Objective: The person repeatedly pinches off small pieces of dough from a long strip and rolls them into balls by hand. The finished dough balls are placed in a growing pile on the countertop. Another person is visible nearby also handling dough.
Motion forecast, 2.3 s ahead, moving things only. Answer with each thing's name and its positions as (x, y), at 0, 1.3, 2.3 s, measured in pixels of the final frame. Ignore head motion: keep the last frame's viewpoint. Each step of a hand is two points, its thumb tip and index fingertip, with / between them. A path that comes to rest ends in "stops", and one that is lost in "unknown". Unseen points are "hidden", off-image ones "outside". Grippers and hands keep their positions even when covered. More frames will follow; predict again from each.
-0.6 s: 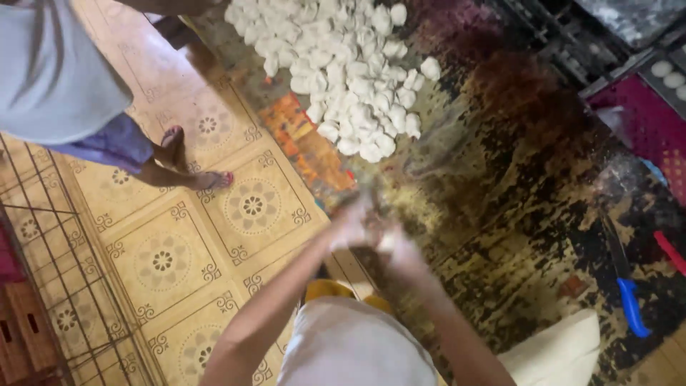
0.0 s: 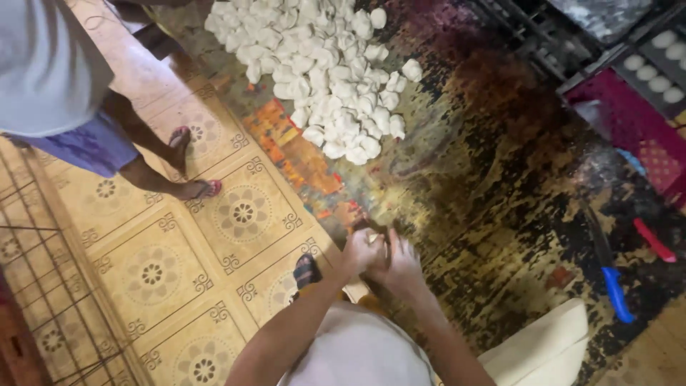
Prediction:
long strip of dough: (362, 277) (367, 283) (373, 300)
left hand: (386, 237)/(383, 240) (389, 234)/(381, 245) (387, 268)/(385, 266)
right hand: (368, 267)/(391, 229) (370, 258)/(384, 247) (379, 296)/(391, 262)

